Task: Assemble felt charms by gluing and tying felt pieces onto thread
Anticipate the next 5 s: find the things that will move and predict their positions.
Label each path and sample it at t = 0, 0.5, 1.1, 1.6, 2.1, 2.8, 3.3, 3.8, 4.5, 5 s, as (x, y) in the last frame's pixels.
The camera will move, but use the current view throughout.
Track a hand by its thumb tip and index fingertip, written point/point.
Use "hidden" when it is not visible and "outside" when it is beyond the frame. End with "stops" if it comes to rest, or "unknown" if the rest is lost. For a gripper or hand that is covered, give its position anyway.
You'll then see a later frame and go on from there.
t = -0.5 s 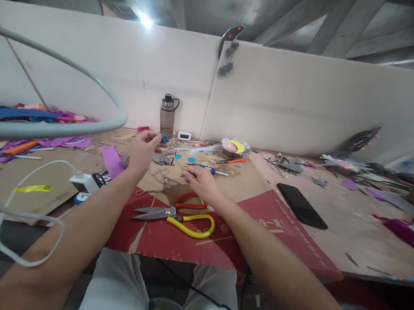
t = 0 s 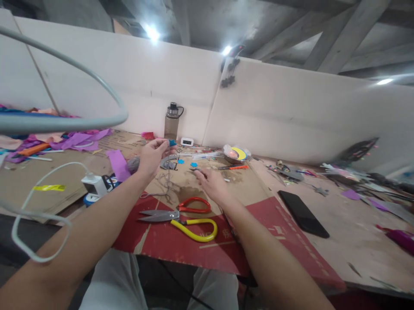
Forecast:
blue felt charm on thread: (172, 143) (174, 144) (178, 150) (179, 152) (180, 152) (181, 153) (180, 153) (180, 153) (178, 152) (185, 156)
blue hot glue gun: hidden hidden (207, 156) (205, 156) (205, 157) (205, 157) (205, 157) (205, 157) (213, 159) (214, 174)
left hand: (170, 141)/(169, 142) (173, 143)/(171, 143) (177, 148)/(175, 148) (179, 151)/(179, 149) (178, 151)/(179, 150) (180, 151)/(179, 150) (178, 151)/(179, 149) (179, 151)/(179, 150) (177, 151)/(176, 150) (184, 153)/(182, 152)

